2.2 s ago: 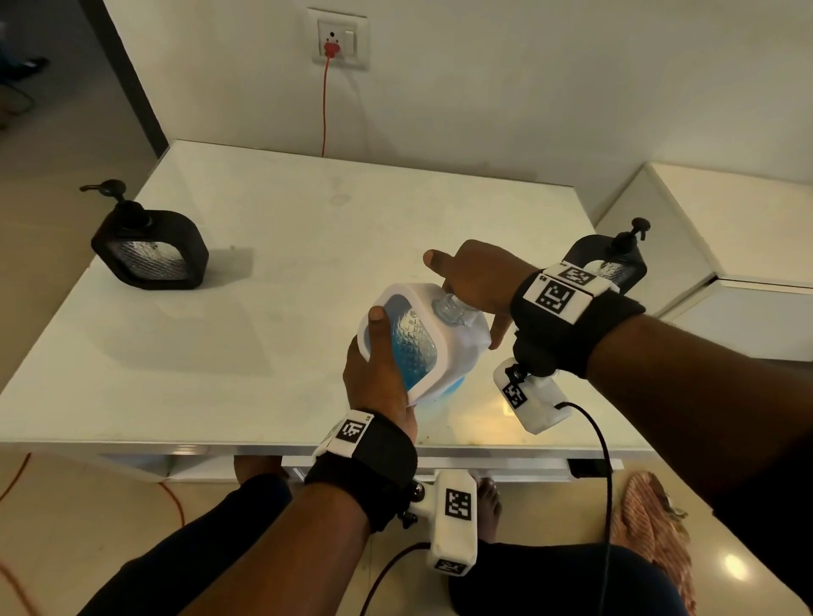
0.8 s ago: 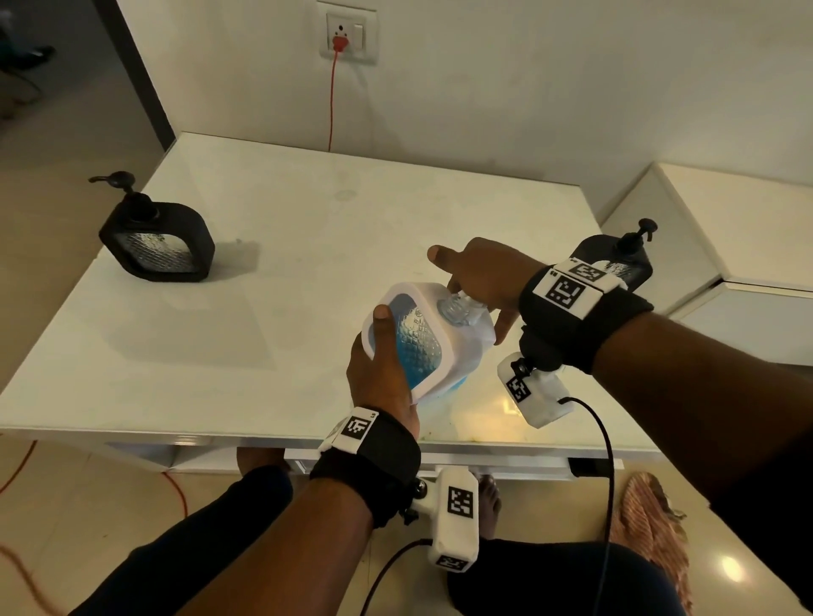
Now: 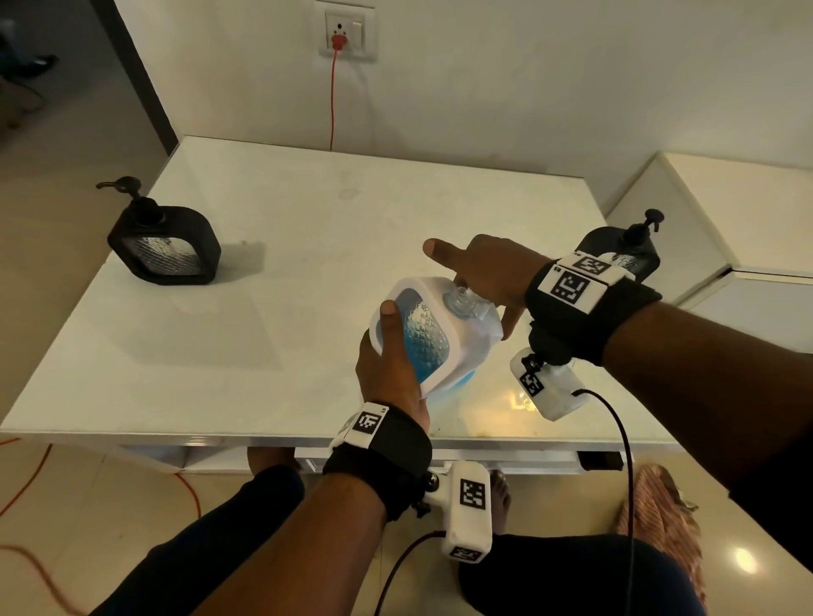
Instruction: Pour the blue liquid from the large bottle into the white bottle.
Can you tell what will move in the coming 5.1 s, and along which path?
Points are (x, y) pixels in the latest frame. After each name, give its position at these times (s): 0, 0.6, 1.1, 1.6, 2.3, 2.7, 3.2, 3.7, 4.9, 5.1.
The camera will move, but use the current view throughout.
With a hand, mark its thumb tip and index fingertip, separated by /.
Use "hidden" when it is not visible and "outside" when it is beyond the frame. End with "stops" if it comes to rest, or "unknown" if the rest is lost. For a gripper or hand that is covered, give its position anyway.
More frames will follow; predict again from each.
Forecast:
right hand: (426, 239)/(455, 288) (415, 235)/(453, 292) (424, 232)/(454, 293) (426, 234)/(455, 294) (436, 245)/(457, 288) (444, 251)/(458, 292) (438, 244)/(457, 289) (432, 235)/(458, 287) (437, 249)/(462, 282) (429, 245)/(460, 285)

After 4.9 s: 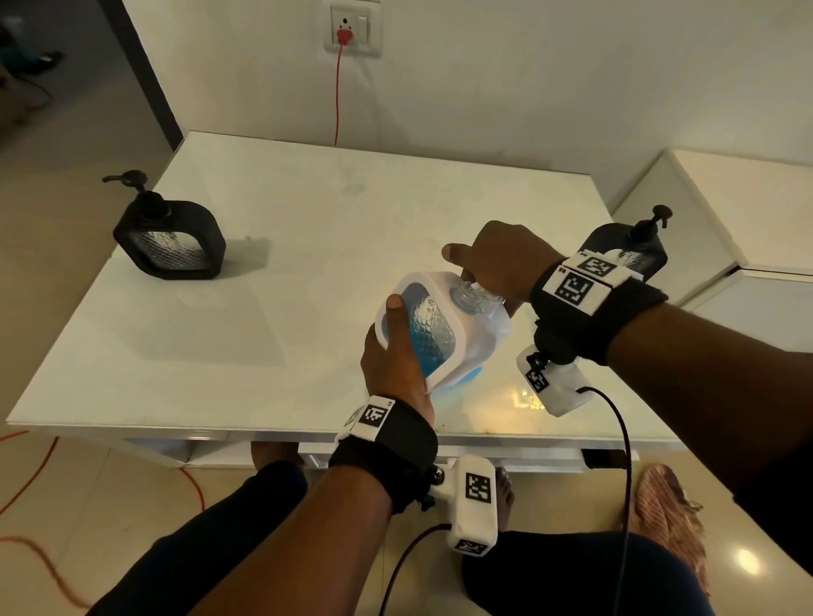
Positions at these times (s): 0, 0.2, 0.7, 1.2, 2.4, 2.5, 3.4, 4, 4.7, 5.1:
right hand: (443, 244)/(468, 278) (434, 240)/(466, 281) (433, 233)/(466, 282) (435, 233)/(467, 281) (430, 231)/(468, 283) (435, 238)/(469, 280) (427, 228)/(467, 281) (430, 229)/(471, 282) (436, 236)/(471, 274) (443, 241)/(470, 273)

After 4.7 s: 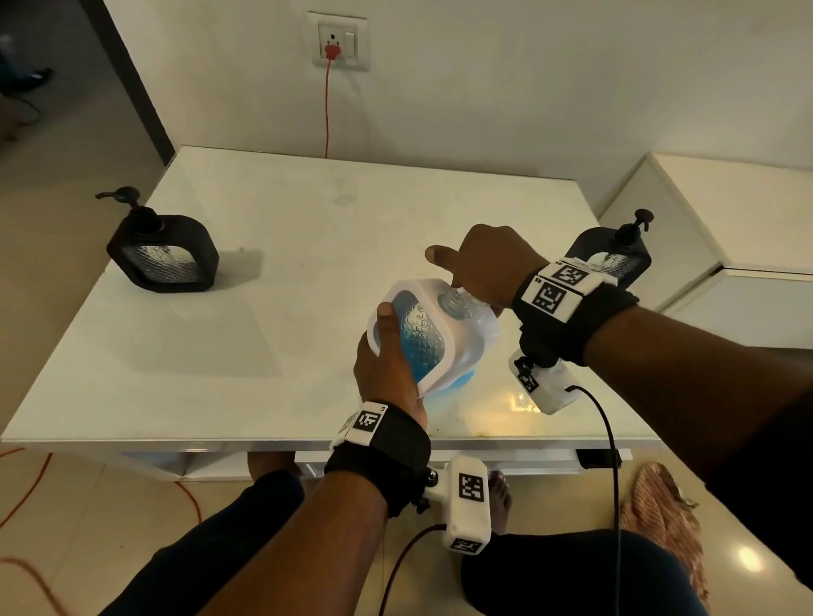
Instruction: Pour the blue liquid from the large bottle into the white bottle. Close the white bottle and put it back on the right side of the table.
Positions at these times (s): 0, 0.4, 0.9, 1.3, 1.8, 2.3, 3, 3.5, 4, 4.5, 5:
white square dispenser bottle: (428, 337) (427, 336) (425, 335) (424, 336) (426, 336) (428, 335) (398, 319) (386, 303) (396, 266) (528, 322) (548, 413)
left hand: (382, 308)/(395, 315) (382, 306)/(391, 317) (381, 306)/(391, 313) (379, 307)/(390, 317) (382, 305)/(397, 314) (383, 305)/(398, 315) (330, 324)/(371, 309) (320, 316)/(364, 293) (332, 276)/(372, 258) (510, 329)/(480, 283) (529, 420)/(513, 372)
right hand: (425, 244)/(460, 280) (431, 249)/(459, 279) (426, 245)/(464, 278) (426, 246)/(460, 283) (423, 247)/(460, 285) (423, 244)/(461, 285) (437, 197)/(447, 279) (408, 216)/(427, 249) (414, 233)/(414, 194) (559, 294)/(526, 229) (579, 323)/(577, 318)

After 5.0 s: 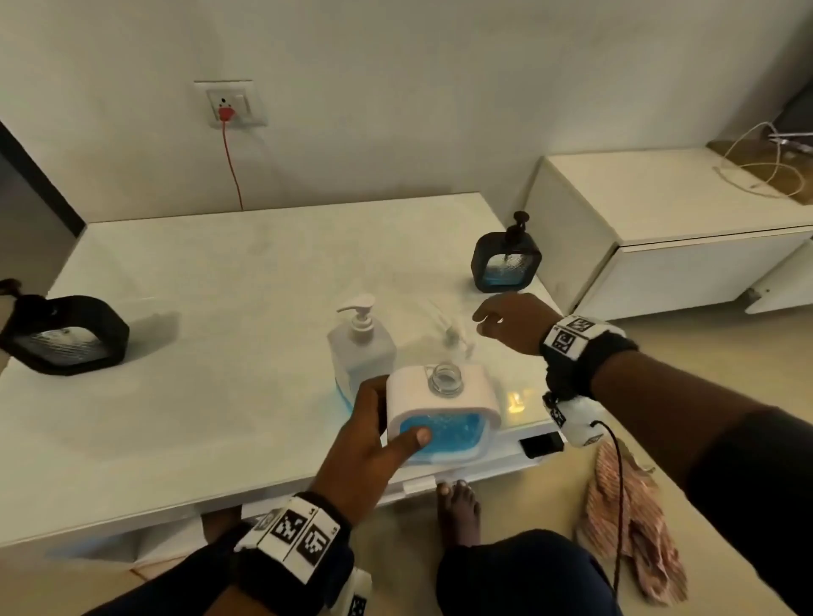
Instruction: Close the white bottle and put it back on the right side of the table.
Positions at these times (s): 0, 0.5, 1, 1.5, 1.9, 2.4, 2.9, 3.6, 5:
white square dispenser bottle: (443, 415) (435, 398) (435, 392) (413, 383) (406, 378) (383, 369) (377, 365) (369, 362) (369, 350)
white pump cap: (451, 333) (446, 322) (548, 248) (513, 251) (415, 318) (377, 293) (373, 286) (359, 283) (356, 272)
left hand: (427, 426)/(406, 384) (424, 410)/(406, 374) (423, 401)/(401, 365) (399, 390)/(369, 357) (395, 382)/(361, 344) (367, 379)/(342, 342) (357, 376)/(336, 337) (347, 373)/(329, 334) (344, 361)/(325, 321)
right hand: (479, 324)/(480, 320) (443, 333)/(459, 322) (537, 276)/(539, 245) (507, 281)/(486, 247) (420, 333)/(384, 307) (415, 322)/(374, 270) (375, 321)/(375, 277) (357, 314)/(379, 280) (346, 303)/(356, 261)

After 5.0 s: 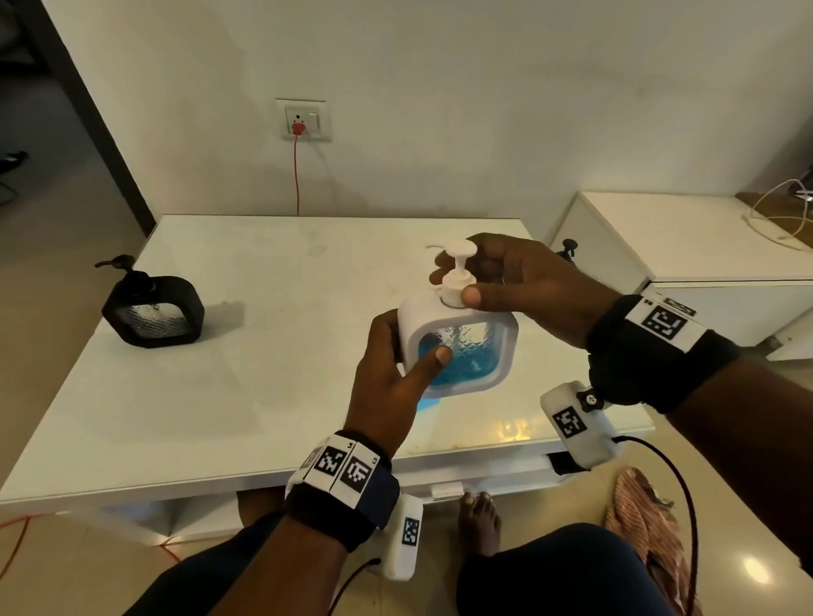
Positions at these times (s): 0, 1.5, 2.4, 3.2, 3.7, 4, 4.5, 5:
white square dispenser bottle: (459, 343) (503, 351) (556, 321) (552, 329) (552, 331) (559, 313) (562, 307) (562, 307)
white pump cap: (457, 274) (524, 290) (585, 291) (568, 297) (572, 298) (579, 281) (581, 273) (581, 273)
left hand: (440, 349)/(417, 315) (503, 365)/(472, 329) (548, 401)/(552, 374) (546, 384)/(546, 354) (553, 354)/(529, 314) (559, 334)/(535, 293) (566, 343)/(544, 313) (465, 378)/(466, 368)
right hand: (452, 299)/(448, 266) (528, 343)/(509, 285) (552, 321)/(581, 309) (566, 323)/(566, 291) (569, 325)/(569, 293) (574, 314)/(587, 290) (598, 308)/(609, 303) (474, 290)/(488, 312)

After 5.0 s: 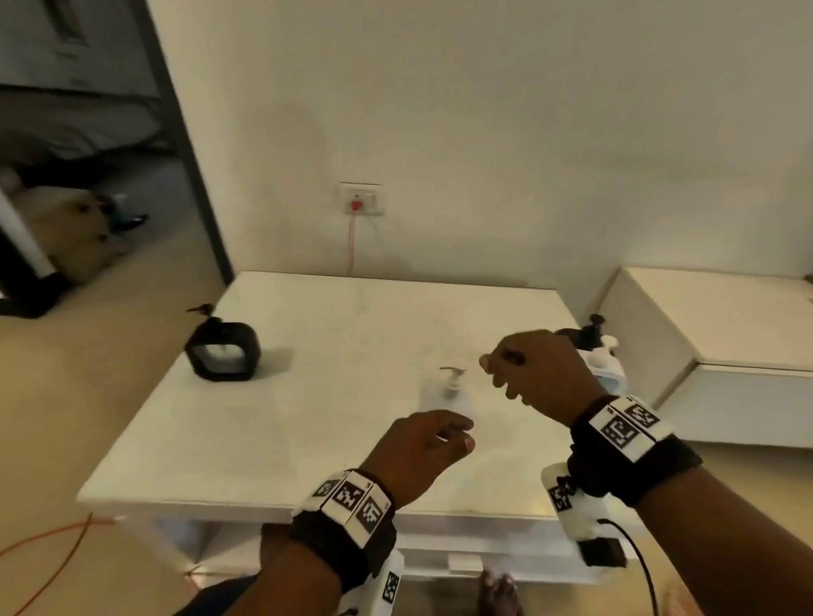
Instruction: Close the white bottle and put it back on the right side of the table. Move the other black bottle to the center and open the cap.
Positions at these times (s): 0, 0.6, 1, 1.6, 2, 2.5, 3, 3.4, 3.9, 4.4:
black square dispenser bottle: (224, 351) (224, 351) (230, 357) (306, 369) (400, 422) (433, 449) (425, 430) (433, 428) (422, 416) (418, 420)
black pump cap: (208, 319) (208, 319) (213, 320) (276, 293) (393, 343) (414, 362) (434, 385) (429, 378) (410, 362) (415, 325)
left hand: (469, 438)/(472, 430) (192, 377)/(176, 365) (192, 374)/(158, 338) (293, 355)/(268, 318) (414, 420)/(365, 374) (435, 447)/(401, 392) (435, 448)/(398, 383) (444, 443)/(403, 382) (434, 421)/(383, 378) (429, 419)/(380, 380)
right hand: (482, 357)/(494, 378) (231, 360)/(245, 336) (230, 354)/(235, 327) (290, 348)/(295, 305) (357, 385)/(390, 348) (395, 395)/(416, 382) (417, 309)/(448, 368) (393, 413)/(399, 373) (396, 387)/(386, 339) (422, 339)/(399, 298)

